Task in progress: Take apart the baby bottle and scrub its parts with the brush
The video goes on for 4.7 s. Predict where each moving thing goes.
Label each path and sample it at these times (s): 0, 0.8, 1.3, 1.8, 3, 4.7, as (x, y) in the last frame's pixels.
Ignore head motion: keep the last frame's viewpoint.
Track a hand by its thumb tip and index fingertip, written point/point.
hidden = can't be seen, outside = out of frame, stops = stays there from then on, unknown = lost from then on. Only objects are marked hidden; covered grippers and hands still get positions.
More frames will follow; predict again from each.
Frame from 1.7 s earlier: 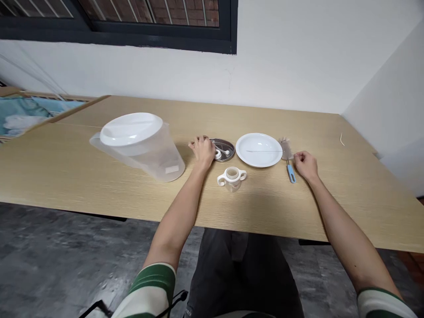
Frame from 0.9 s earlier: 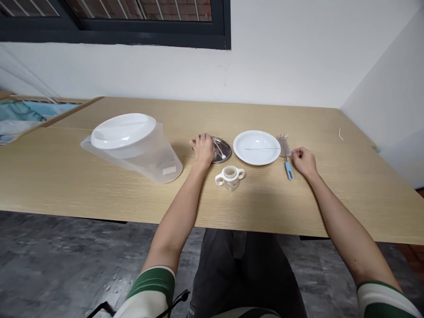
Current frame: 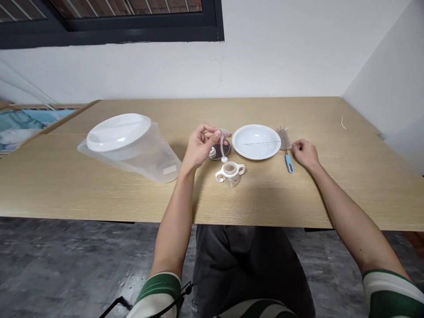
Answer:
clear straw with white weight: (222, 146) (224, 151) (228, 151) (230, 163) (229, 168) (229, 168)
clear silicone nipple: hidden hidden hidden hidden (202, 137) (214, 133)
left hand: (220, 132)/(215, 133) (224, 135)/(218, 137) (227, 138)/(220, 139) (230, 163)/(230, 153) (199, 122)/(201, 136) (212, 129)/(213, 129)
right hand: (292, 145)/(292, 147) (298, 142)/(298, 145) (298, 143)/(298, 146) (301, 139)/(298, 147) (302, 139)/(301, 147) (313, 132)/(312, 143)

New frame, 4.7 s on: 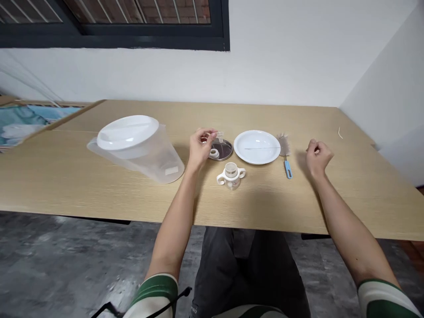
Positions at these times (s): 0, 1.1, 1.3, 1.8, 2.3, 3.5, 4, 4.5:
clear silicone nipple: (218, 137) (237, 125) (241, 121) (242, 120) (240, 121) (229, 130) (227, 136) (226, 136)
white screw collar ring: (214, 154) (214, 154) (213, 151) (214, 152) (220, 133) (220, 132) (225, 136) (225, 136)
left hand: (216, 134)/(217, 133) (218, 142)/(212, 132) (218, 153)/(213, 142) (217, 154)/(213, 147) (217, 134)/(215, 130) (214, 129)/(218, 133) (222, 137)/(221, 136) (223, 136)/(220, 136)
right hand: (312, 141)/(311, 151) (228, 132)/(231, 119) (235, 126)/(238, 115) (237, 122)/(240, 114) (237, 123)/(234, 111) (225, 134)/(221, 130) (230, 138)/(227, 132) (227, 139)/(222, 132)

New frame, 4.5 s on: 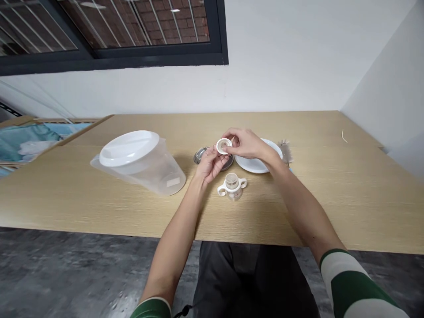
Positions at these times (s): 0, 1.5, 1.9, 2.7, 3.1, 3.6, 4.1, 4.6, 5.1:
right hand: (226, 149)/(222, 143) (226, 148)/(225, 144) (230, 150)/(226, 147) (229, 149)/(229, 148) (228, 142)/(226, 143) (227, 141)/(225, 141) (225, 133)/(231, 145) (223, 148)/(224, 153) (222, 155)/(218, 146)

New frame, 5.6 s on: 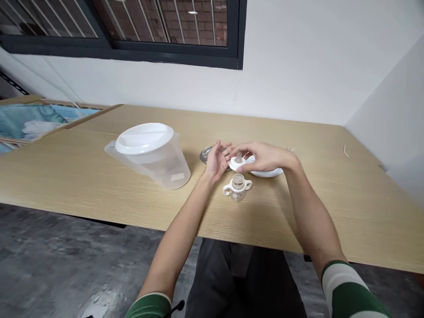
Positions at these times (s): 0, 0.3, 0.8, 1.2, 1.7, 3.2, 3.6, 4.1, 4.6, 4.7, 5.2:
clear silicone nipple: (238, 156) (241, 171) (238, 176) (239, 176) (240, 175) (239, 177) (238, 178) (239, 180) hidden hidden hidden
white screw collar ring: (237, 163) (239, 176) (237, 180) (238, 180) (238, 180) (238, 182) (237, 182) (237, 183) (237, 186) (236, 184) (235, 182)
left hand: (220, 139)/(230, 145) (219, 140)/(229, 144) (218, 140)/(227, 144) (218, 140)/(228, 143) (220, 141)/(230, 145) (217, 176)/(222, 156) (249, 193)/(235, 171) (247, 192)/(242, 179) (250, 195)/(239, 173) (249, 192)/(240, 174) (248, 193)/(242, 179)
right hand: (238, 172)/(230, 160) (242, 184)/(234, 174) (242, 188)/(233, 181) (244, 186)/(234, 182) (244, 185)/(233, 183) (242, 188)/(232, 180) (241, 188)/(228, 184) (241, 185)/(234, 182) (246, 188)/(229, 189) (247, 188)/(229, 188) (243, 188)/(244, 187)

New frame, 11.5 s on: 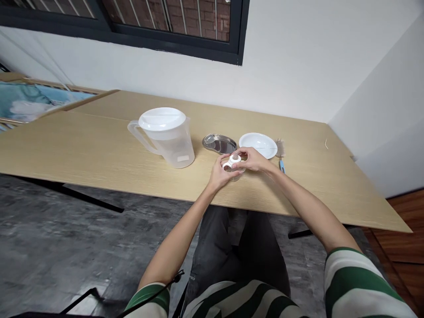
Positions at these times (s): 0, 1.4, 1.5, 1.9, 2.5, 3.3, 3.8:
left hand: (243, 173)/(231, 155) (242, 172)/(229, 155) (242, 172)/(229, 155) (243, 173)/(230, 155) (237, 168)/(228, 155) (214, 140)/(210, 134) (213, 141)/(211, 135)
right hand: (233, 168)/(231, 159) (296, 140)/(292, 148) (302, 140)/(298, 149) (303, 144)/(300, 152) (303, 144)/(300, 152) (300, 141)/(298, 151) (300, 141)/(297, 151)

